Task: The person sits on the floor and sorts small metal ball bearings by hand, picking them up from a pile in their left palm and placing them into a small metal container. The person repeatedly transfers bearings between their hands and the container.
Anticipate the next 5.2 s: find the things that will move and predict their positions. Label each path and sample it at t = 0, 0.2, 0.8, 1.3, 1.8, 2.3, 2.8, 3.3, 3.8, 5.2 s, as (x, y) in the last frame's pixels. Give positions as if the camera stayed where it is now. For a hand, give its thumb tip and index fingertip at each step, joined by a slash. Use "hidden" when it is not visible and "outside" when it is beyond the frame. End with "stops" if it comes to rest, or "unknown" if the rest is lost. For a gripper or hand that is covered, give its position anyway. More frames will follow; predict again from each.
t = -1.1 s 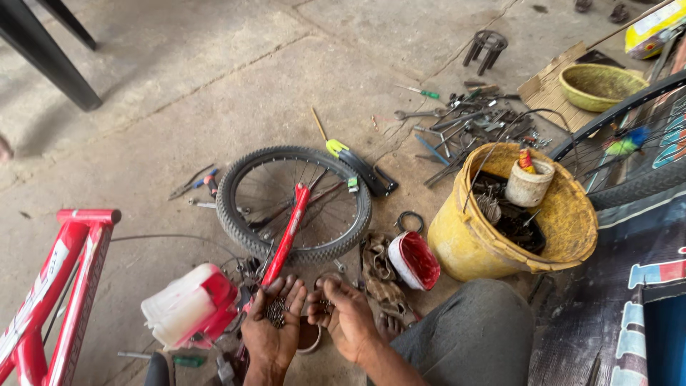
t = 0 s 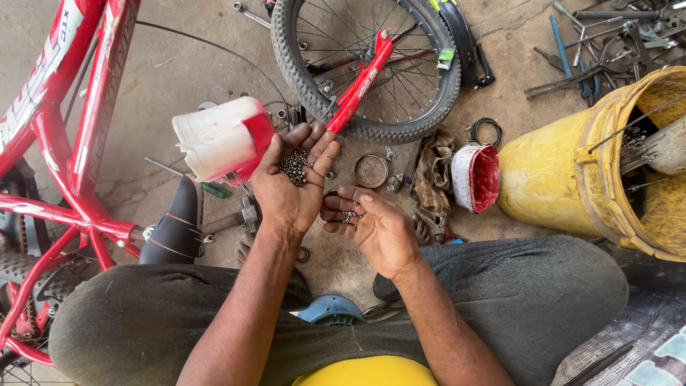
pile of steel ball bearings: (295, 166) (295, 167) (313, 159) (321, 158) (311, 161) (310, 162) (311, 164) (313, 164) (314, 164) (333, 160)
small cluster of steel ball bearings: (349, 214) (349, 212) (386, 193) (396, 184) (354, 204) (348, 221) (350, 222) (350, 219) (353, 221) (396, 182)
left hand: (271, 137)/(305, 128) (272, 135)/(306, 129) (293, 128)/(325, 123) (300, 127)/(335, 121) (289, 130)/(325, 123) (288, 131)/(325, 124) (289, 132)/(326, 124) (292, 133)/(328, 124) (293, 133)/(328, 123) (314, 126)/(350, 120)
right hand: (367, 195)/(340, 191) (366, 202)/(343, 189) (392, 182)/(380, 168) (406, 173)/(394, 163) (382, 172)/(347, 183) (348, 200)/(333, 204) (348, 205)/(335, 201) (346, 217)/(338, 204) (352, 204)/(338, 201) (401, 178)/(394, 161)

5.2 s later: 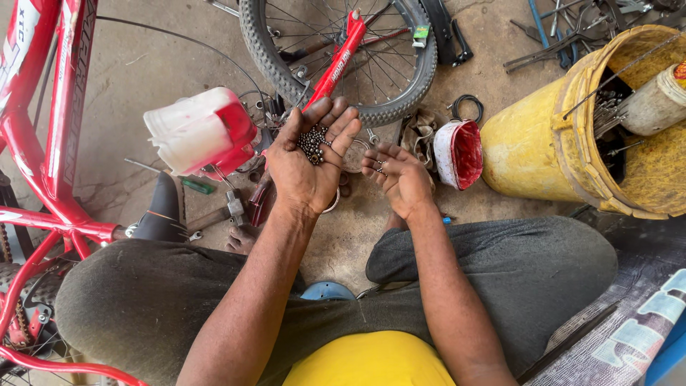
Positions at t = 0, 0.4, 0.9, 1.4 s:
pile of steel ball bearings: (312, 144) (298, 150) (293, 153) (293, 155)
small cluster of steel ball bearings: (381, 165) (341, 188) (338, 186) (345, 192)
left hand: (290, 110)/(326, 102) (275, 118)/(311, 110) (270, 121)/(307, 111) (269, 124)/(305, 114)
right hand: (384, 160)/(377, 144) (349, 186)/(332, 166) (339, 190)/(331, 169) (344, 170)/(334, 170)

